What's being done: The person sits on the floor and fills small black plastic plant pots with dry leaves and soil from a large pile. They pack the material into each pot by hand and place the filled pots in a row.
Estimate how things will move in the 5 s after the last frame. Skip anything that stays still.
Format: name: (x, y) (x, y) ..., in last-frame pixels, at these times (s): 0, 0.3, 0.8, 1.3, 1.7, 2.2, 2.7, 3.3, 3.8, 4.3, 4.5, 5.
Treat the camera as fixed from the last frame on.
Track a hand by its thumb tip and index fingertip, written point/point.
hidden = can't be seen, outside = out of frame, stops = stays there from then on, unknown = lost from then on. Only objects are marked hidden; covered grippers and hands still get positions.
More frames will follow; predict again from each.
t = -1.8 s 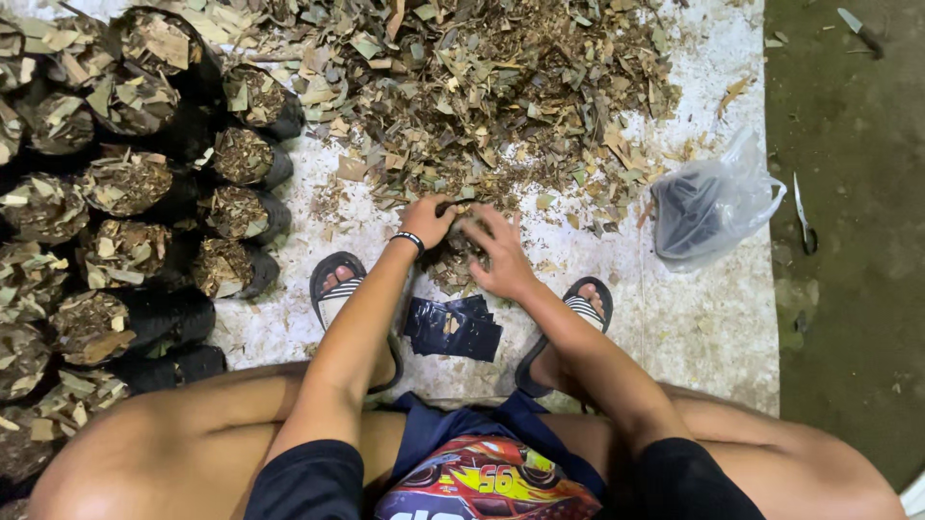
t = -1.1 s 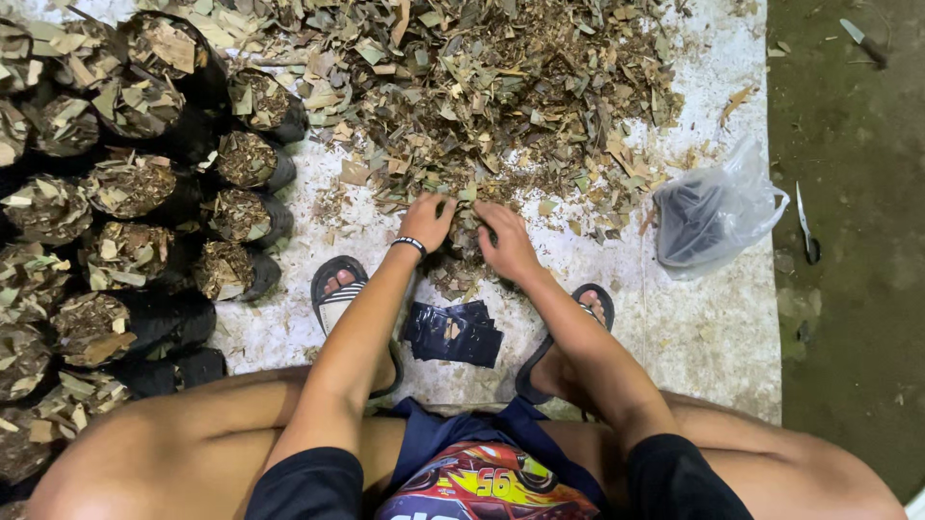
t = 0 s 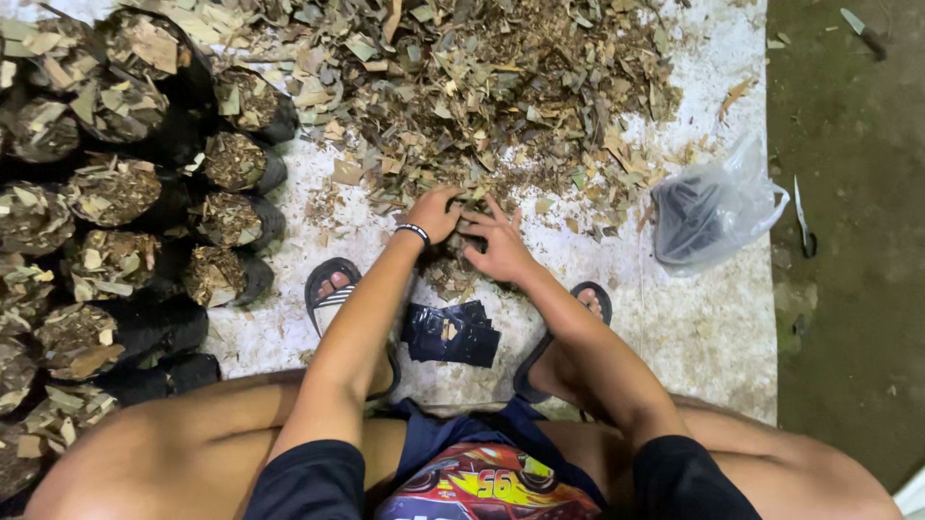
left hand: (459, 205)/(464, 192) (471, 232)/(469, 220) (468, 244)/(484, 199) (458, 204)/(433, 180) (423, 217)/(414, 203) (439, 221)/(425, 214) (435, 227)/(430, 225) (438, 225)/(428, 230) (441, 202)/(435, 187) (450, 245)/(430, 177) (459, 249)/(428, 190) (466, 251)/(423, 193)
right hand: (470, 253)/(463, 232) (479, 252)/(500, 217) (451, 261)/(484, 224) (497, 249)/(487, 183) (506, 240)/(494, 221) (531, 193)/(535, 186) (460, 240)/(455, 204) (461, 267)/(444, 220) (497, 239)/(497, 212) (540, 185)/(558, 130) (542, 178)/(548, 131) (531, 195)/(533, 164)

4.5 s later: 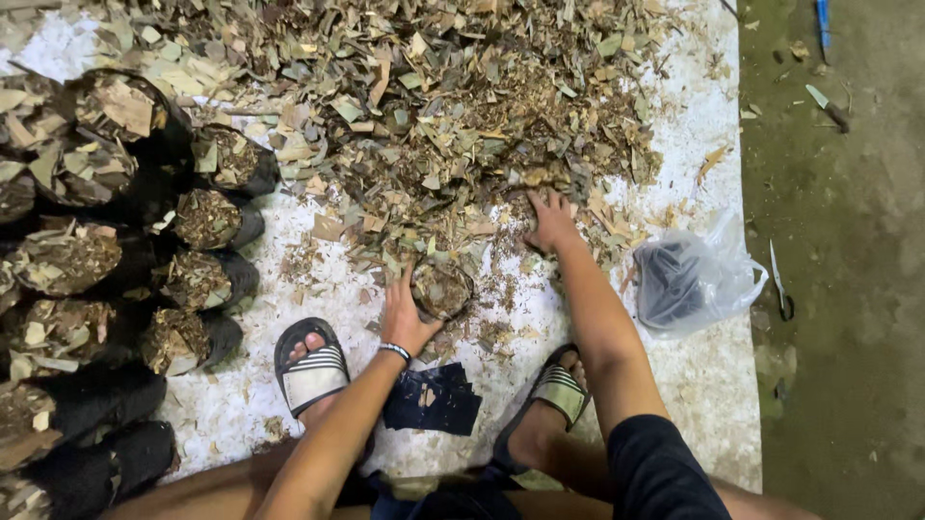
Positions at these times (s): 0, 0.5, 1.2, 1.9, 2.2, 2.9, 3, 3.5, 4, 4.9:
small black plastic pot with leaves and soil: (441, 290) (444, 287) (445, 293) (435, 308) (444, 310) (435, 314) (435, 312) (429, 301) (429, 308) (441, 299)
left hand: (441, 321)/(407, 261) (449, 326)/(402, 266) (413, 294)/(407, 280) (425, 299)/(414, 298) (430, 298)/(419, 297) (427, 289)/(417, 292) (431, 291)/(414, 294) (421, 274)/(409, 263) (427, 282)/(418, 268) (433, 285)/(435, 270)
right hand: (527, 239)/(531, 190) (516, 261)/(517, 227) (510, 309)/(490, 290) (459, 318)/(428, 289) (460, 324)/(454, 282) (445, 355)/(437, 301) (446, 351)/(440, 302) (440, 353)/(430, 299) (455, 335)/(432, 308) (454, 284)/(456, 274)

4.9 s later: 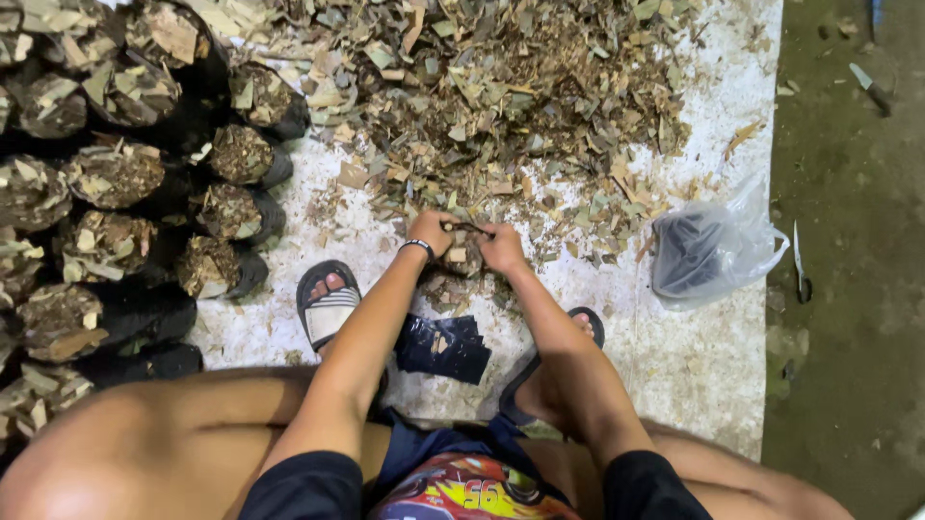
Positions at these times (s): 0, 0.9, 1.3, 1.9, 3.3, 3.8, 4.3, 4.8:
left hand: (456, 235)/(459, 222) (460, 245)/(444, 216) (461, 259)/(449, 224) (466, 256)/(446, 213) (445, 248)/(439, 253) (431, 240)/(429, 244) (442, 248)/(434, 252) (447, 247)/(440, 251)
right hand: (476, 237)/(478, 229) (481, 248)/(493, 221) (466, 262)/(481, 225) (478, 256)/(500, 222) (478, 242)/(448, 236) (473, 249)/(446, 239) (460, 262)/(444, 246) (458, 261)/(456, 251)

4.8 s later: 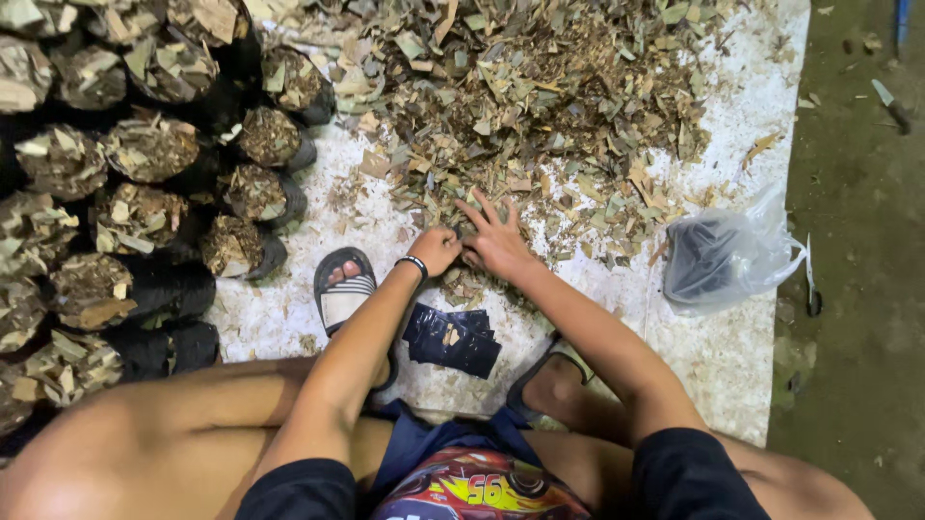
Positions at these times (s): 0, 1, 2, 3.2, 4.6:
small black plastic pot with leaves and soil: (470, 244) (487, 234) (478, 240) (487, 264) (482, 250)
left hand: (459, 246)/(450, 249) (468, 220)/(465, 206) (471, 234)/(469, 214) (477, 254)/(466, 249) (473, 240)/(471, 216)
right hand: (470, 260)/(469, 250) (513, 218)/(513, 200) (484, 240)/(480, 229) (507, 261)/(513, 234) (501, 242)/(505, 234)

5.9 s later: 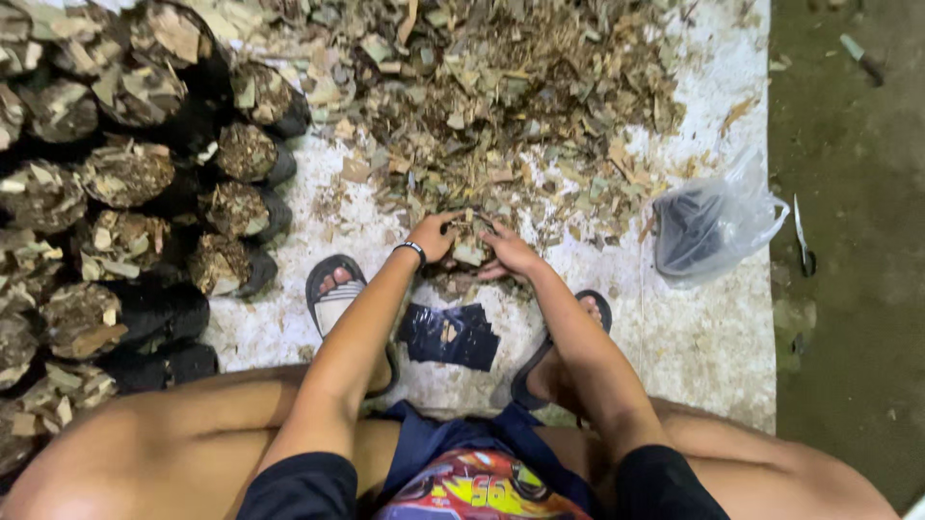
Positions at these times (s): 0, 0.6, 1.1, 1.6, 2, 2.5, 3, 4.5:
small black plastic pot with leaves and soil: (468, 243) (460, 244) (464, 242) (453, 253) (456, 250) (466, 251) (438, 212) (149, 335)
left hand: (458, 226)/(460, 210) (456, 256)/(457, 218) (463, 251)/(459, 217) (434, 223)/(422, 218) (424, 235)/(427, 213) (435, 259)/(445, 227) (398, 238)/(401, 207) (197, 336)/(105, 357)
right hand: (482, 236)/(486, 218) (465, 258)/(475, 219) (468, 254)/(476, 225) (456, 283)/(461, 233) (463, 268)/(460, 239) (465, 282)/(501, 230) (432, 254)/(461, 203) (394, 320)/(386, 269)

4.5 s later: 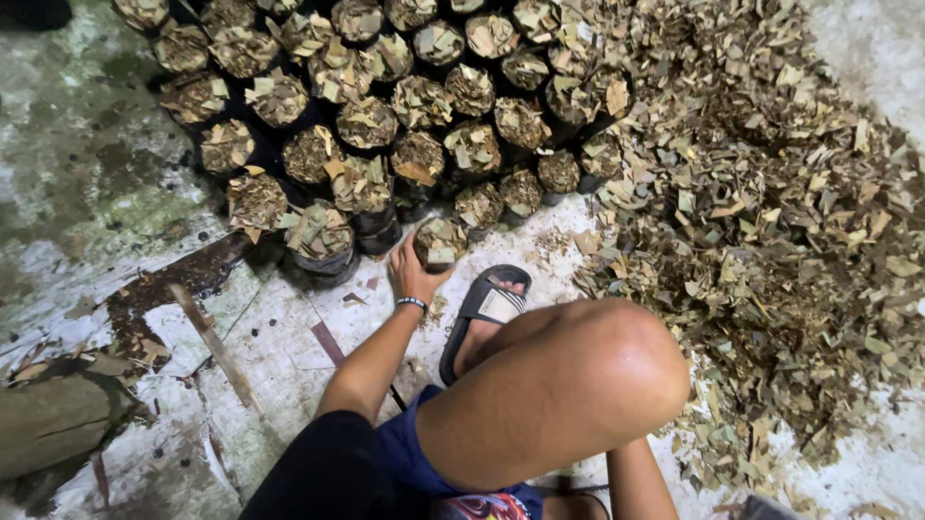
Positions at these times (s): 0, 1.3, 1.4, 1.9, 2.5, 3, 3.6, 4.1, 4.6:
empty black plastic pot bag: hidden (548, 401) (548, 407) (574, 399) (640, 369) (714, 342) (720, 333) (716, 323) (739, 320)
left hand: (452, 270)/(412, 231) (476, 362)/(468, 333) (486, 364)/(481, 338) (551, 349)/(553, 328) (685, 267)/(676, 240) (737, 343)/(717, 321) (716, 343)/(736, 320) (705, 291)/(710, 283) (720, 281)/(728, 279)
right hand: (580, 381)/(601, 348) (546, 406)/(550, 396) (545, 413)/(550, 401) (582, 403)/(588, 400) (644, 367)/(647, 355) (720, 340)/(718, 334) (713, 347)/(705, 338) (723, 356)/(722, 357) (750, 359)/(760, 360)

